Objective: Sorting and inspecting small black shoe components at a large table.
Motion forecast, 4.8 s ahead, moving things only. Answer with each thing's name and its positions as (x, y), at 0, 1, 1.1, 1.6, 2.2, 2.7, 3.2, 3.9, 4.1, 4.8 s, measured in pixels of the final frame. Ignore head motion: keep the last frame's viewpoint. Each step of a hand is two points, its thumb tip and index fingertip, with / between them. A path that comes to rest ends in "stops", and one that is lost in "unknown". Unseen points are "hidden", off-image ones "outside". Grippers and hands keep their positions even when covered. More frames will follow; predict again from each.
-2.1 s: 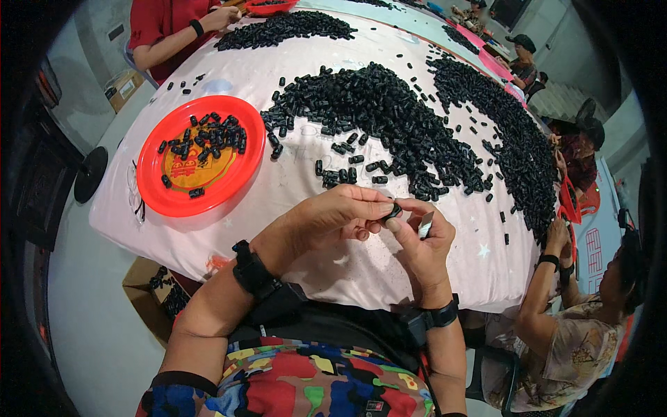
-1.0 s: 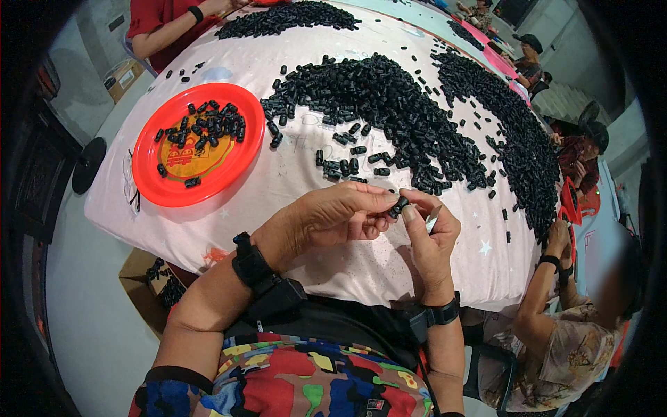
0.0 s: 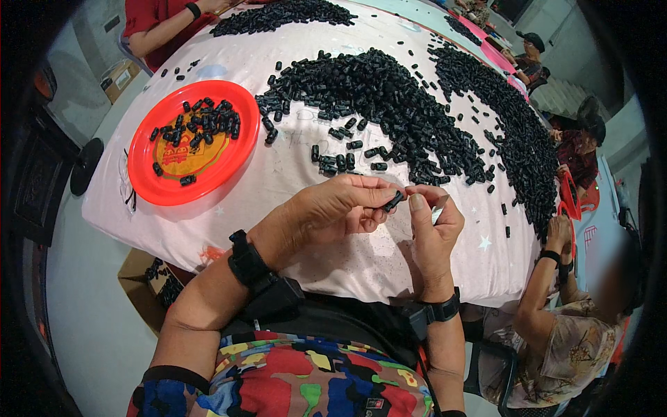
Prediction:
small metal blade with white-wrapped handle: (438, 211) (434, 211) (435, 209) (434, 209) (436, 212) (439, 209) (439, 211) (425, 214) (433, 213) (417, 214)
small black plastic shoe component: (393, 201) (398, 201) (398, 200) (397, 201) (399, 199) (187, 84) hidden hidden hidden hidden
small black plastic shoe component: (354, 175) (354, 175) (354, 175) (354, 175) (354, 175) (354, 175) (360, 180) (394, 198) (397, 205) (395, 198)
left hand: (395, 190)/(401, 196) (392, 196)/(395, 200) (393, 197)/(395, 201) (391, 194)/(392, 205) (391, 193)/(394, 204) (186, 79)/(198, 76) (359, 184)/(361, 173) (390, 192)/(399, 195) (394, 196)/(401, 200) (392, 186)/(400, 188)
right hand: (412, 196)/(410, 191) (410, 201)/(407, 195) (410, 198)/(407, 190) (410, 196)/(405, 189) (410, 196)/(409, 184) (416, 195)/(409, 194) (417, 194)/(411, 194) (389, 209)/(399, 187) (401, 203)/(402, 189) (383, 216)/(398, 208)

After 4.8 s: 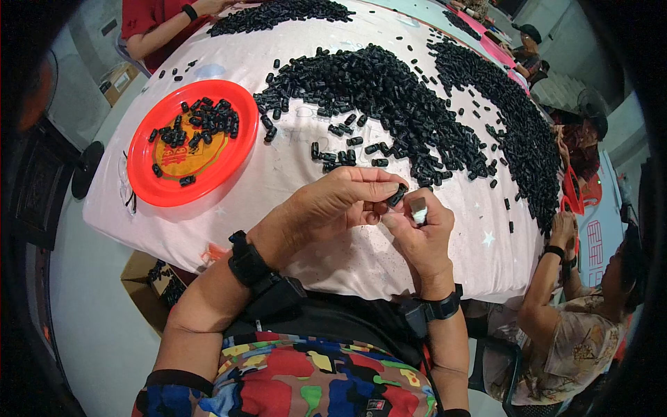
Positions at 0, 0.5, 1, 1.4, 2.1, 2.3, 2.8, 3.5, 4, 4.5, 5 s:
small metal blade with white-wrapped handle: (419, 211) (412, 207) (410, 207) (430, 209) (426, 213) (419, 206) (411, 204) (407, 206) (403, 207) (430, 206) (435, 207)
right hand: (385, 213)/(399, 205) (377, 214)/(392, 206) (378, 211)/(386, 207) (404, 202)/(412, 185) (393, 203)/(403, 197) (388, 205)/(399, 204) (383, 206)/(391, 202) (379, 209)/(386, 206) (379, 208)/(388, 203) (394, 200)/(401, 190) (406, 196)/(404, 193)

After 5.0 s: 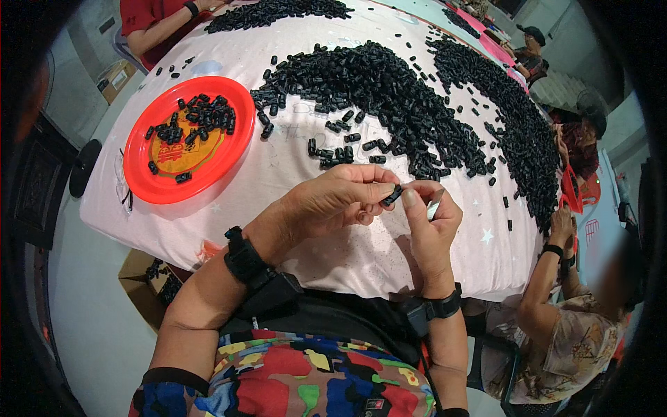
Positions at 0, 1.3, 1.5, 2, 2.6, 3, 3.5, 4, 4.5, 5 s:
small metal blade with white-wrapped handle: (435, 204) (424, 207) (428, 209) (429, 206) (427, 210) (415, 219) (428, 194) (400, 191) (415, 201) (423, 204)
small black plastic shoe component: (392, 195) (398, 192) (398, 189) (400, 188) (393, 181) (388, 178) (323, 99) hidden hidden hidden
left hand: (393, 184)/(399, 186) (393, 186)/(396, 186) (393, 180)/(396, 182) (396, 180)/(397, 178) (393, 174)/(397, 178) (382, 170)/(390, 178) (311, 98)/(319, 105) (259, 74)/(272, 79) (381, 182)/(380, 188) (386, 177)/(384, 188)
right hand: (405, 192)/(404, 190) (392, 201)/(402, 196) (396, 202)/(402, 194) (399, 198)/(399, 190) (388, 202)/(408, 176) (390, 204)/(397, 179) (407, 185)/(409, 180) (388, 194)/(398, 188) (388, 197)/(392, 185) (394, 195)/(399, 180)

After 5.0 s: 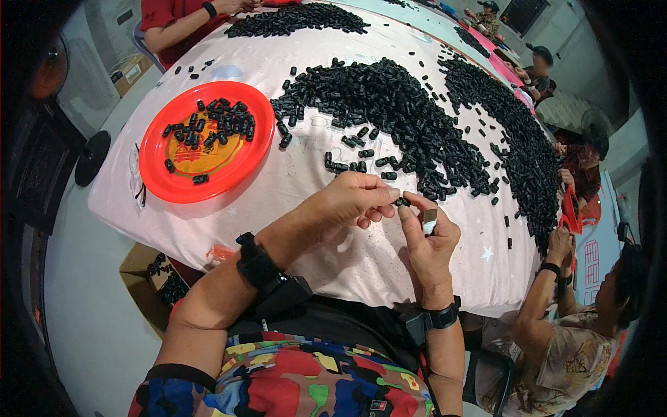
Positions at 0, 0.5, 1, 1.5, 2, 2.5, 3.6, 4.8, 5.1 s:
small metal blade with white-wrapped handle: (429, 221) (433, 221) (439, 221) (426, 218) (417, 217) (415, 218) (429, 225) (417, 214) (416, 216)
left hand: (396, 194)/(394, 204) (400, 197)/(398, 204) (400, 199)/(403, 203) (403, 199)/(406, 201) (404, 202)/(409, 206) (403, 203)/(407, 206) (399, 204)/(402, 212) (403, 193)/(409, 205) (403, 195)/(408, 207)
right hand: (402, 211)/(408, 197) (406, 211)/(409, 195) (412, 212)/(411, 195) (396, 216)/(407, 218) (390, 219)/(400, 215) (389, 218)/(399, 216) (402, 216)/(407, 202) (390, 215)/(399, 212) (390, 215)/(399, 211)

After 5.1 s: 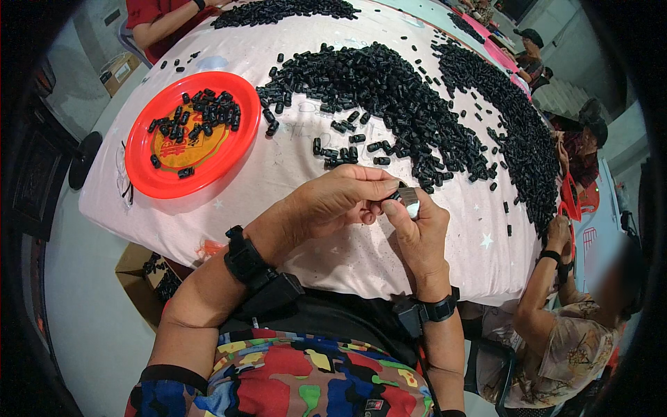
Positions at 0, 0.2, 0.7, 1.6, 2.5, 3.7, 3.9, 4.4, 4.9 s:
small metal blade with white-wrapped handle: (411, 202) (411, 202) (409, 203) (429, 208) (412, 203) stops
right hand: (383, 202)/(393, 197) (384, 203)/(395, 199) (383, 202)/(391, 202) (403, 195)/(407, 185) (384, 206)/(394, 203) stops

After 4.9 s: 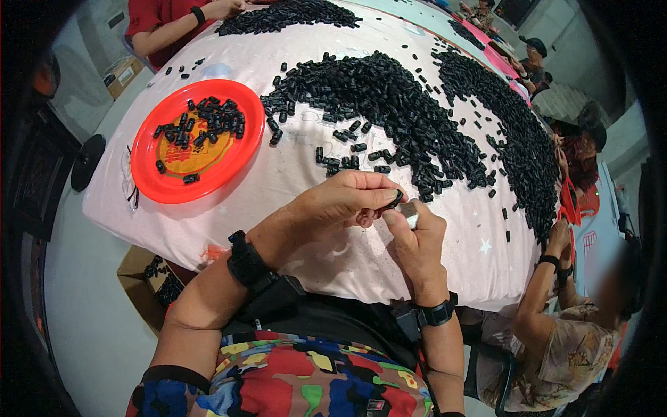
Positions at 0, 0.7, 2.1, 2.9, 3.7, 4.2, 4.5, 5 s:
small metal blade with white-wrapped handle: (410, 214) (433, 214) (412, 211) (410, 214) (426, 215) (427, 221) (436, 217) (436, 217)
small black plastic shoe component: (395, 199) (393, 206) (400, 200) (399, 203) (397, 206) (399, 205) (399, 213) (399, 211)
left hand: (397, 194)/(403, 202) (396, 196)/(400, 198) (397, 197)/(407, 198) (397, 201)/(404, 206) (395, 204)/(403, 203) (396, 202)/(397, 197) (400, 207)/(400, 202) (400, 202)/(401, 200)
right hand: (383, 212)/(391, 211) (407, 203)/(404, 199) (386, 213)/(392, 210) (385, 216)/(387, 212) (386, 216)/(406, 206) (393, 215)/(402, 199) (404, 208)/(406, 201) (413, 203)/(406, 204)

